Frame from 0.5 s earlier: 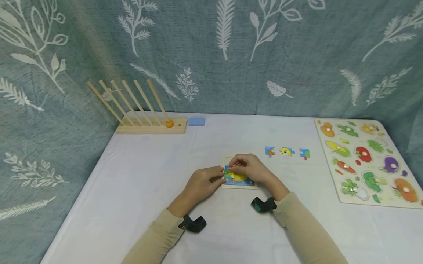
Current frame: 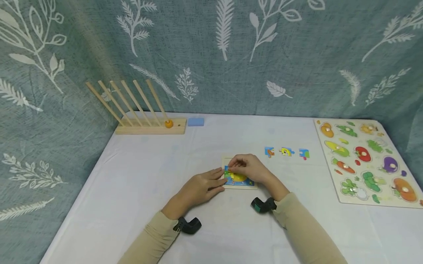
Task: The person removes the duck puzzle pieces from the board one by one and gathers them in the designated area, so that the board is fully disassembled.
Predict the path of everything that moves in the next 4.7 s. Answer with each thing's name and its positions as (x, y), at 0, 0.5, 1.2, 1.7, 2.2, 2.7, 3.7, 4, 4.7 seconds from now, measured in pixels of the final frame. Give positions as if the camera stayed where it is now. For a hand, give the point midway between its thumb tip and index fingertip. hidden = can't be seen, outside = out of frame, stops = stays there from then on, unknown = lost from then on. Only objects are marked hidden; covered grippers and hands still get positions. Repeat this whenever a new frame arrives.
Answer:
blue, green and yellow puzzle piece: (229, 171) (229, 170) (229, 172) (235, 165) (238, 164) (269, 162) (270, 161) hidden hidden
right hand: (220, 167) (221, 167) (220, 169) (226, 159) (230, 158) (259, 157) (261, 156) (253, 157) (246, 161)

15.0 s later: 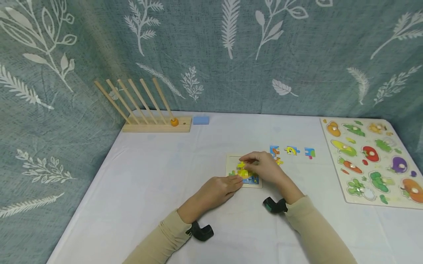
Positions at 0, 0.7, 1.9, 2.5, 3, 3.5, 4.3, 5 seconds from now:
yellow duck body puzzle piece: (243, 169) (241, 171) (244, 169) (242, 169) (251, 150) (268, 153) (290, 162) (290, 163)
right hand: (233, 162) (231, 165) (234, 162) (233, 162) (241, 147) (259, 147) (280, 157) (281, 157)

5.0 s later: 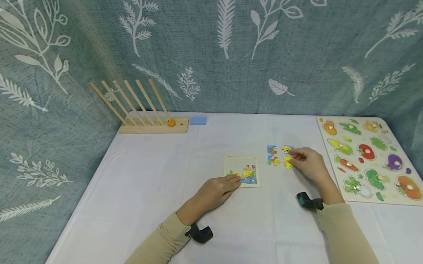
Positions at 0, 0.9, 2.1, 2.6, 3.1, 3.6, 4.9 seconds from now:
pink flower and duck tail puzzle piece: (251, 170) (251, 170) (250, 170) (250, 170) (250, 171) (250, 170) (268, 160)
right hand: (279, 156) (253, 161) (238, 171) (238, 171) (238, 171) (238, 171) (256, 156)

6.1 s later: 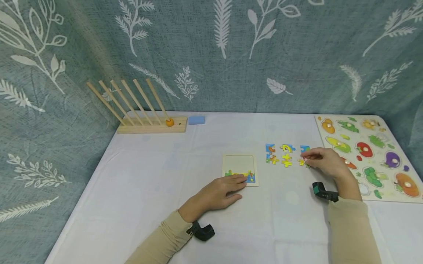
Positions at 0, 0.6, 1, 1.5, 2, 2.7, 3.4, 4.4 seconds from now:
left hand: (235, 188) (232, 183) (220, 174) stops
right hand: (292, 157) (281, 155) (261, 159) (237, 172) (223, 173) (223, 174) (223, 173) (224, 169)

